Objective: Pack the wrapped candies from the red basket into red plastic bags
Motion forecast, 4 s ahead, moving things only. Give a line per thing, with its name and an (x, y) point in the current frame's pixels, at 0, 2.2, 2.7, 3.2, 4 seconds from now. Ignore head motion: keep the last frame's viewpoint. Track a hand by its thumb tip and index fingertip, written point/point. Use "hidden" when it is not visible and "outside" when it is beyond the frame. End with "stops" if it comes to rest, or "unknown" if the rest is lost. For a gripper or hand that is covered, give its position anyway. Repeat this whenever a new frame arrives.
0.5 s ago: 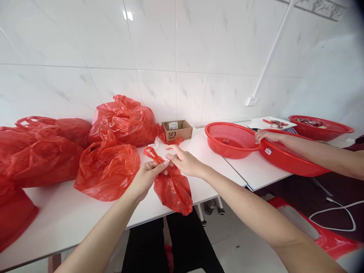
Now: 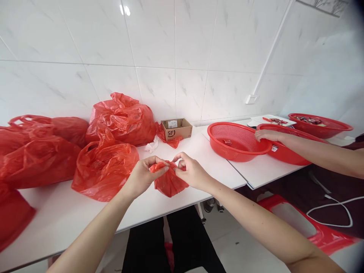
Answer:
small red plastic bag: (170, 179) hidden hidden outside outside
red plastic basket: (238, 142) (219, 145) (214, 146) (196, 148) (201, 146)
right hand: (175, 168)/(174, 162) (208, 160)/(209, 154) (203, 161)/(205, 156) (175, 169)/(174, 162) (168, 206)/(164, 208)

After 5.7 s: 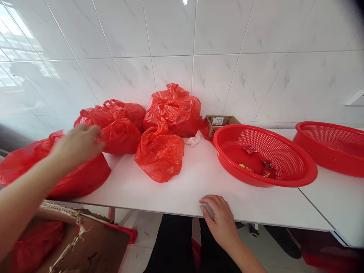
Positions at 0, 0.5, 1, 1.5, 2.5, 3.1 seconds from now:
small red plastic bag: hidden (169, 150) (144, 113) (193, 192) (211, 197) (196, 199)
left hand: (106, 142)/(102, 139) (172, 152)/(167, 152) (134, 113)/(134, 118) (165, 170)/(169, 170) (178, 186)/(179, 183) (160, 191)/(158, 170)
right hand: (204, 206)/(199, 204) (162, 187)/(161, 176) (164, 164)/(162, 161) (230, 186)/(224, 186) (251, 202)/(248, 194) (240, 216)/(229, 194)

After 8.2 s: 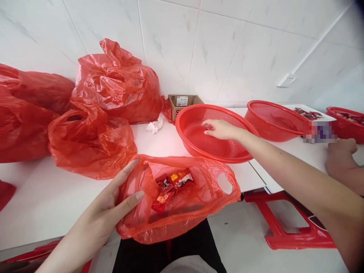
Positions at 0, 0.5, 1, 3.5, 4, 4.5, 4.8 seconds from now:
small red plastic bag: (175, 197) (174, 197) (174, 198) (154, 220) hidden (155, 200) (169, 198)
red wrapped candy packet: (208, 127) (210, 132) (155, 194) hidden hidden hidden hidden
right hand: (205, 133)/(200, 126) (211, 139)/(206, 135) (173, 157)/(163, 149) unknown

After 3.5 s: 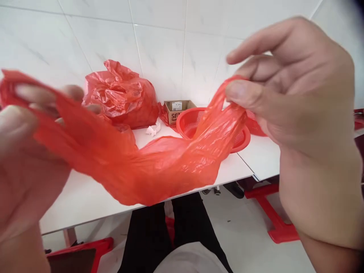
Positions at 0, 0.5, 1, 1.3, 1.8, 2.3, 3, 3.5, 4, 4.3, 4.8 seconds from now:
small red plastic bag: (154, 171) (157, 203) (154, 166) (165, 174) (178, 152) (172, 189) (168, 161) (169, 165) (168, 164) (166, 163) (168, 166)
right hand: (219, 92)/(218, 73) (136, 129)/(132, 119) (164, 128)/(155, 119) (159, 133)/(148, 131) (192, 117)/(195, 125) (159, 127)/(164, 134) (174, 153)/(174, 143) (163, 172)/(164, 144) (182, 157)/(179, 158) (180, 158)/(179, 149) (170, 164)/(171, 153)

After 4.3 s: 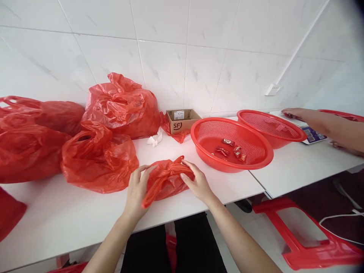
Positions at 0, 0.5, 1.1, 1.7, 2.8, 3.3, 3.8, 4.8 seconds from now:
small red plastic bag: (168, 179) (170, 180) (168, 184) (158, 190) (167, 193) (159, 207) (159, 203) outside
left hand: (155, 180)/(157, 168) (165, 182)/(169, 167) (165, 189)/(173, 179) (149, 165)/(150, 174) (167, 183)/(164, 179) (164, 180)/(161, 175) (165, 184)/(169, 182) unknown
right hand: (183, 173)/(182, 162) (172, 179)/(174, 166) (168, 158)/(170, 164) (150, 153)/(151, 156) (176, 181)/(169, 167) (168, 193)/(167, 182) (171, 184)/(168, 183) (180, 191)/(181, 196)

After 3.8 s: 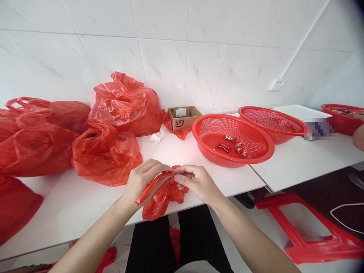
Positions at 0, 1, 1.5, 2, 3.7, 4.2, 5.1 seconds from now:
small red plastic bag: (163, 194) outside hidden hidden hidden hidden hidden
small red plastic bag: hidden hidden hidden hidden (148, 200) (173, 173) (177, 178)
right hand: (173, 177)/(170, 176) (182, 185)/(183, 189) (181, 187)/(182, 190) (181, 186)/(182, 190) (160, 206)/(156, 196) (203, 171)/(200, 171) (212, 172)/(208, 171)

